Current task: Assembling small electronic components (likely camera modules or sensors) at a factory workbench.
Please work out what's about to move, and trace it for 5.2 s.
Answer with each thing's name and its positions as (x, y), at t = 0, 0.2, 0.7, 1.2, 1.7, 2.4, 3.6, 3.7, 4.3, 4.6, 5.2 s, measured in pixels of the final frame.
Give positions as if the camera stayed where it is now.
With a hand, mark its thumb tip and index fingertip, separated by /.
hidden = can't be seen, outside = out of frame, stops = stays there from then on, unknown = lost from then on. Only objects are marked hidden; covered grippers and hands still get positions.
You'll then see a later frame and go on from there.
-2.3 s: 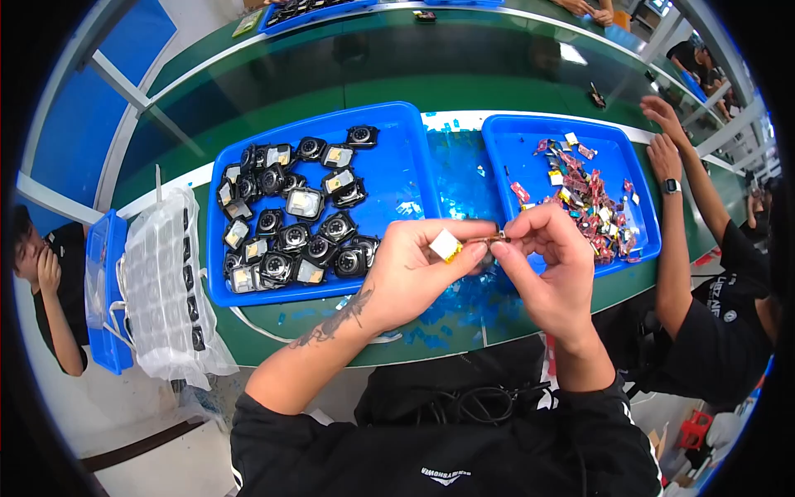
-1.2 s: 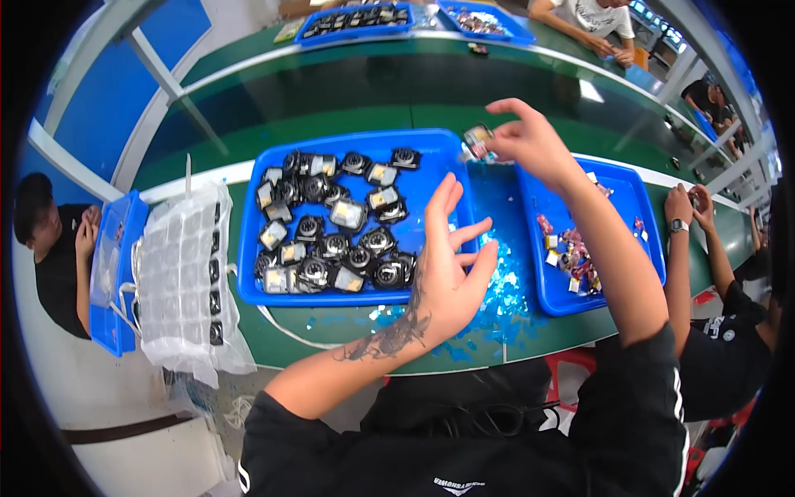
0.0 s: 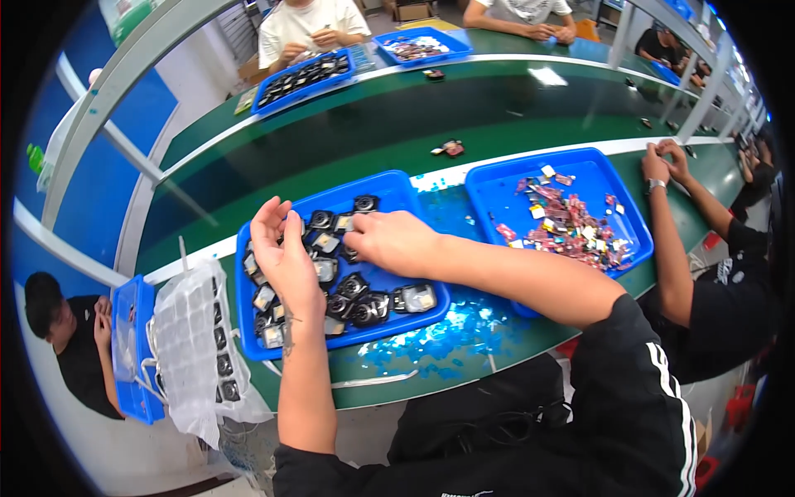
black watch case: (353, 241) (355, 243) (393, 231) (421, 248) (421, 248) (432, 268) (452, 250) (452, 251) (462, 260) (446, 245) (456, 265)
red circuit board with battery: hidden hidden hidden hidden (567, 215) (453, 270) (453, 279) (454, 280) (460, 285) (456, 274) (467, 291)
left hand: (284, 214)/(271, 199) (297, 213)/(281, 196) (380, 228)/(386, 220) (420, 246)/(420, 228) (446, 266)/(452, 248) (470, 284)/(467, 274) (459, 273)/(457, 233) (459, 274)/(458, 233) (459, 284)/(463, 242) (451, 267)/(454, 229) (463, 285)/(473, 266)
right hand: (363, 263)/(357, 242) (365, 262)/(358, 240) (436, 213)/(436, 198) (565, 209)/(563, 198) (566, 193)/(575, 190) (475, 276)/(485, 267) (471, 262)/(470, 255) (471, 263)/(470, 255) (476, 267)/(498, 261) (484, 275)/(492, 255) (481, 302)/(477, 284)

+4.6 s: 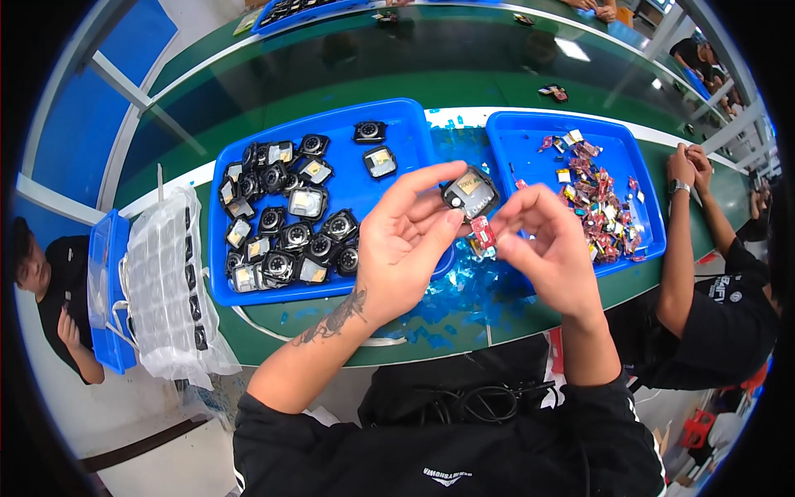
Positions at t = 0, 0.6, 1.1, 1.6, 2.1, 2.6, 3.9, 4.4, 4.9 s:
black watch case: (472, 194) (477, 221) (484, 229) (487, 227) (483, 222) (481, 222) (468, 88) (509, 77) (509, 77)
black watch case: (380, 162) (380, 162) (380, 162) (380, 162) (380, 162) (380, 162) (380, 162) (404, 176) (426, 190)
red circuit board with battery: (482, 235) (491, 259) (504, 254) (506, 246) (492, 240) (487, 239) (473, 90) (514, 77) (514, 77)
left hand: (460, 220)/(470, 174) (469, 244)/(485, 222) (473, 256)/(482, 241) (483, 250)/(490, 241) (486, 254)/(495, 218) (481, 251)/(490, 208) (491, 271)/(494, 226) (415, 231)/(364, 180) (400, 177)/(424, 184)
right hand: (497, 236)/(509, 213) (490, 268)/(489, 246) (511, 246)/(512, 242) (501, 249)/(513, 239) (503, 245)/(521, 231) (499, 246)/(526, 246) (481, 95)/(491, 84) (389, 183)/(389, 170) (543, 150)/(546, 138)

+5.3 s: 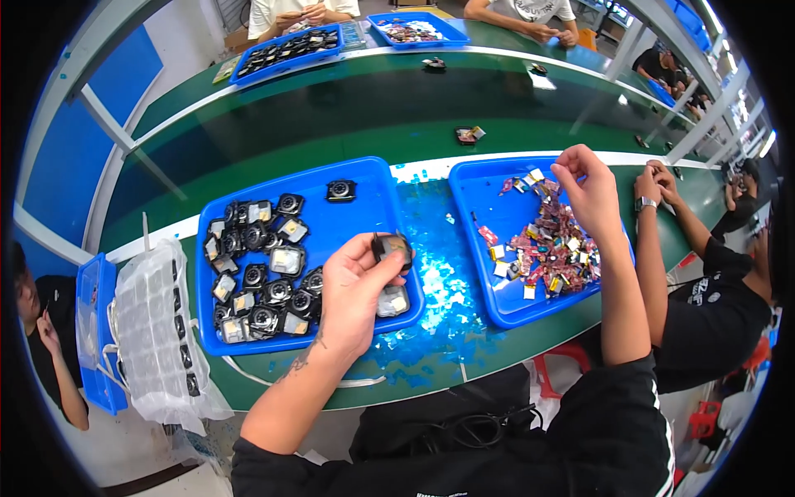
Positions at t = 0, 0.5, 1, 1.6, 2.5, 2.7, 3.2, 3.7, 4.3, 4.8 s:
black watch case: (393, 251) (419, 253) (395, 245) (383, 238) (381, 242) (388, 243) (385, 247) (385, 247) (401, 251) (402, 253)
red circuit board with battery: hidden (454, 290) (431, 271) (430, 249) (418, 282) (427, 275) (435, 274) (428, 269) (434, 260) (442, 262)
red circuit board with battery: hidden (453, 310) (422, 290) (445, 268) (421, 298) (439, 291) (464, 282) (456, 276) (456, 272) (462, 279)
left hand: (400, 254)/(397, 243) (456, 285)/(450, 267) (423, 257)/(427, 259) (403, 247)/(419, 245) (410, 251)/(414, 239) (416, 257)/(421, 246) (421, 263)/(417, 251) (413, 265)/(416, 254) (417, 268)/(408, 240) (423, 264)/(412, 244)
right hand: (554, 172)/(561, 173) (458, 251)/(465, 249) (460, 261)/(460, 251) (438, 288)/(440, 267) (448, 306)/(440, 307) (452, 310)/(455, 298) (451, 288)/(458, 270) (456, 285)/(464, 276) (457, 282)/(462, 273) (460, 290)/(471, 270)

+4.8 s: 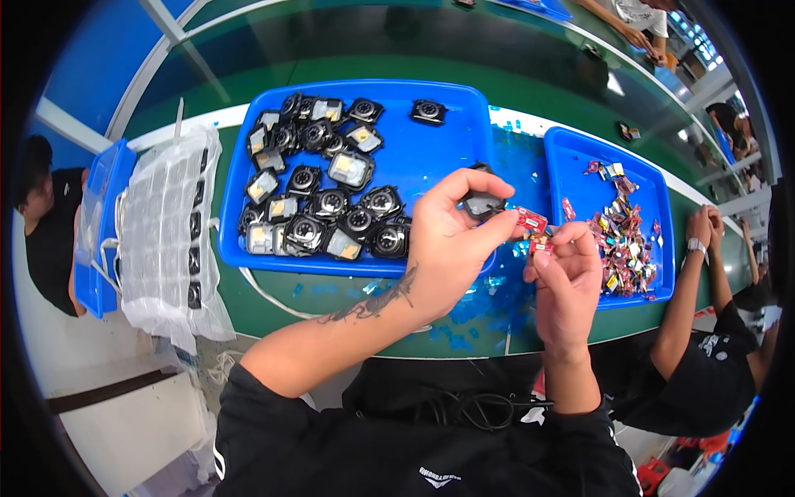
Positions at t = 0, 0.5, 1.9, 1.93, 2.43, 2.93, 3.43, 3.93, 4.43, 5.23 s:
black watch case: (483, 199) (483, 201) (494, 213) (497, 213) (495, 210) (515, 215) (533, 211) (537, 217) (542, 230) (543, 218)
red circuit board with battery: (530, 221) (529, 226) (535, 254) (537, 256) (529, 247) (537, 254) (522, 260) (530, 262) (533, 271) (537, 259)
left hand: (513, 216)/(506, 192) (513, 217)/(510, 198) (525, 239)/(523, 218) (525, 242)/(522, 220) (521, 236)/(524, 227) (523, 243)/(536, 215) (521, 235)/(527, 190) (524, 246)/(535, 197) (519, 259)/(531, 213) (524, 239)/(534, 184)
right hand: (536, 257)/(553, 239) (535, 251)/(547, 226) (586, 237)/(592, 215) (566, 246)/(570, 223) (522, 253)/(533, 245) (557, 231)/(554, 220) (542, 235)/(547, 222) (543, 235)/(547, 225) (542, 242)/(564, 247) (539, 279)/(556, 260)

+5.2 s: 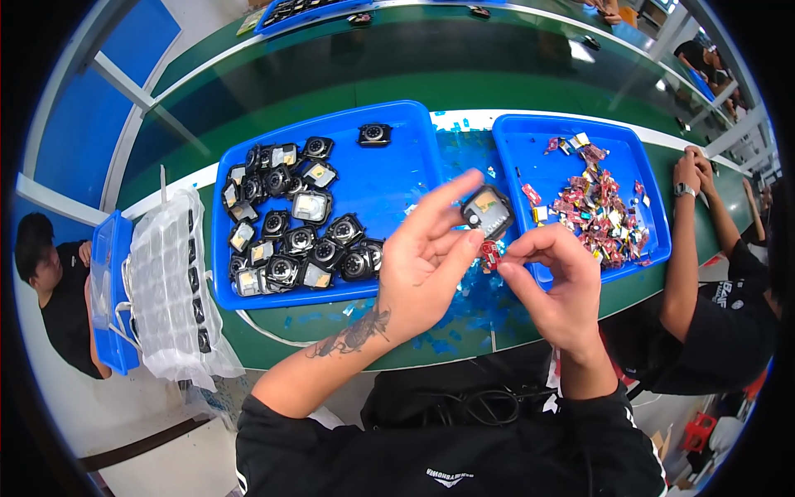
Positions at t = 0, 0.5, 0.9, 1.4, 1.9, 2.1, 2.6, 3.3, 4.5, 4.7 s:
black watch case: (487, 212) (495, 235) (490, 239) (504, 239) (499, 233) (498, 232) (494, 231) (469, 228) (506, 78) (506, 78)
black watch case: (374, 134) (374, 134) (374, 134) (374, 134) (374, 134) (374, 134) (374, 134) (374, 134) (380, 149) (398, 189)
red circuit board with battery: (491, 255) (499, 269) (497, 259) (519, 261) (517, 251) (511, 251) (507, 249) (479, 239) (506, 76) (506, 76)
left hand: (472, 238)/(470, 182) (477, 261)/(495, 245) (478, 261)/(490, 243) (483, 267)/(495, 251) (491, 258)/(500, 249) (491, 260)/(503, 235) (490, 258)/(492, 204) (481, 248)/(466, 190) (370, 191)/(312, 169) (387, 184)/(388, 161)
right hand: (500, 273)/(513, 250) (514, 261)/(527, 244) (506, 268)/(515, 259) (525, 255)/(525, 254) (518, 257)/(527, 242) (511, 258)/(532, 234) (509, 256)/(540, 236) (490, 244)/(504, 194) (386, 135)/(390, 137) (411, 165)/(410, 176)

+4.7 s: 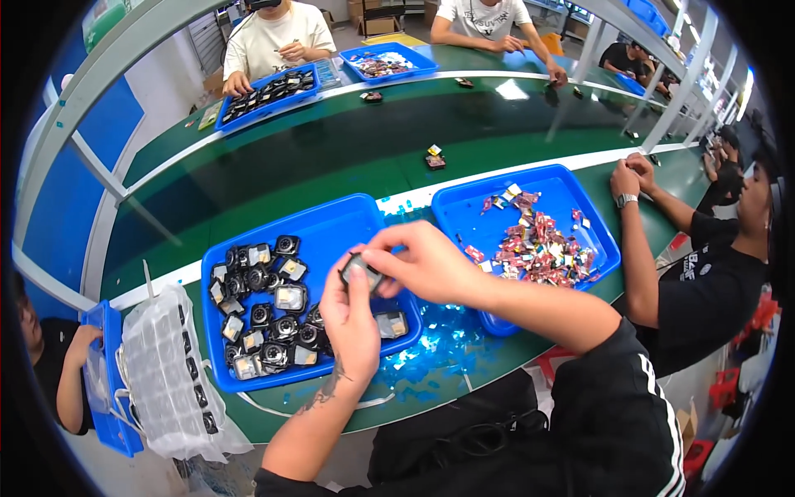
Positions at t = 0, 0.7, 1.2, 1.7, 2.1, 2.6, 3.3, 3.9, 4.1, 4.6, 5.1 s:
black watch case: (360, 272) (388, 284) (407, 285) (406, 287) (380, 285) (416, 306) (435, 281) (435, 282) (436, 283) (444, 290) (444, 283)
red circuit board with battery: hidden (531, 205) (441, 293) (433, 301) (462, 306) (436, 326) (436, 322) (437, 317) (436, 318) (438, 320) (461, 305)
left hand: (351, 270)/(348, 250) (397, 275)/(399, 255) (440, 303)/(435, 297) (430, 296)/(434, 291) (392, 291)/(376, 259) (424, 314)/(418, 288) (422, 297)/(423, 267) (428, 304)/(428, 271) (430, 306)/(430, 272) (431, 312)/(432, 278) (432, 313)/(447, 291)
right hand: (367, 251)/(369, 259) (525, 186)/(531, 186) (438, 279)/(448, 275) (459, 284)/(449, 271) (464, 301)/(467, 289) (440, 316)/(443, 307) (448, 299)/(446, 286) (444, 298)/(444, 288) (443, 296)/(446, 291) (450, 295)/(471, 280) (466, 312)/(467, 297)

